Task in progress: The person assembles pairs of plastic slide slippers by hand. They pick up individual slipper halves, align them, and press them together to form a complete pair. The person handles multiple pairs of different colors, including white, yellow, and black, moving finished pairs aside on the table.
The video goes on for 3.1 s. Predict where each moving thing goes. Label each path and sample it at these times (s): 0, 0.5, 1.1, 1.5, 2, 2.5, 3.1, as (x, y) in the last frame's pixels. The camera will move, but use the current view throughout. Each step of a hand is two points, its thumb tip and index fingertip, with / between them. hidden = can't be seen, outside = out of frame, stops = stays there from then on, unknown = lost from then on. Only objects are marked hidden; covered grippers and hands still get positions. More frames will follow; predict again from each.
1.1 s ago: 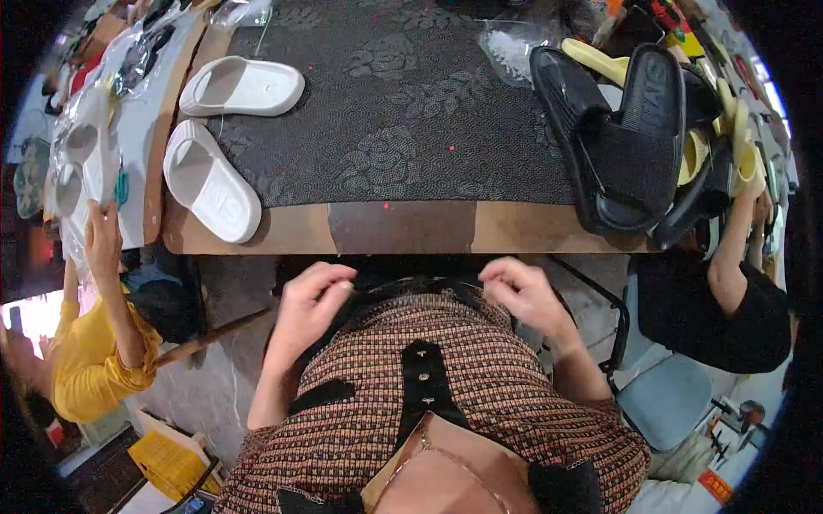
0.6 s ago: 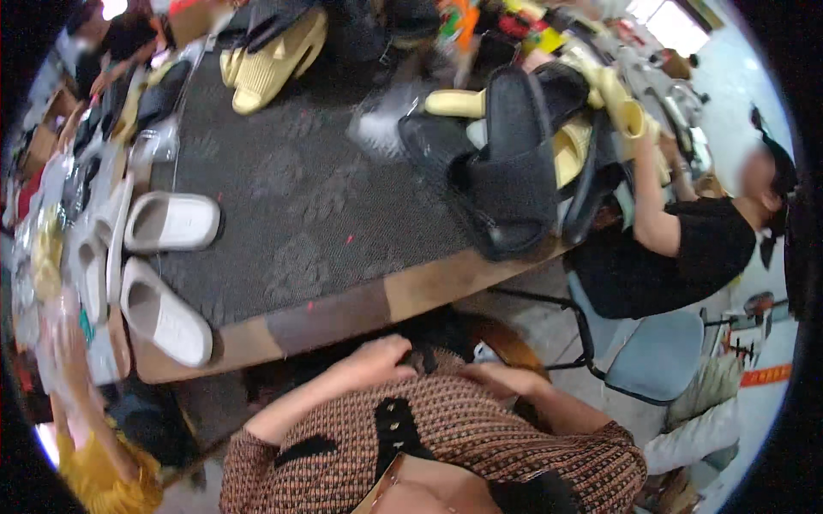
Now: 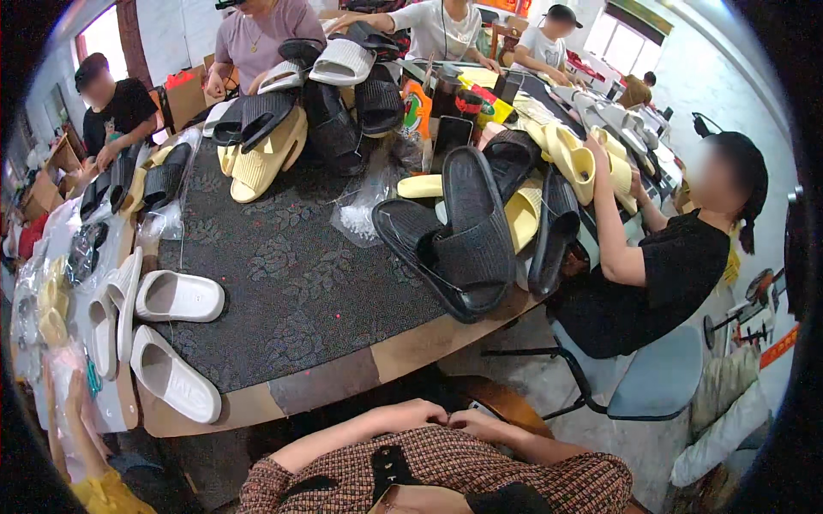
left hand: (441, 431)/(445, 424) (449, 436)/(455, 437) (448, 437)/(455, 440) (451, 436)/(458, 437) (459, 438)/(466, 436) (397, 411)/(395, 387) (316, 469)/(291, 439)
right hand: (447, 436)/(445, 429) (463, 441)/(455, 439) (462, 442)/(452, 439) (463, 444)/(453, 438) (467, 441)/(459, 435) (487, 434)/(482, 438) (487, 448)/(478, 453)

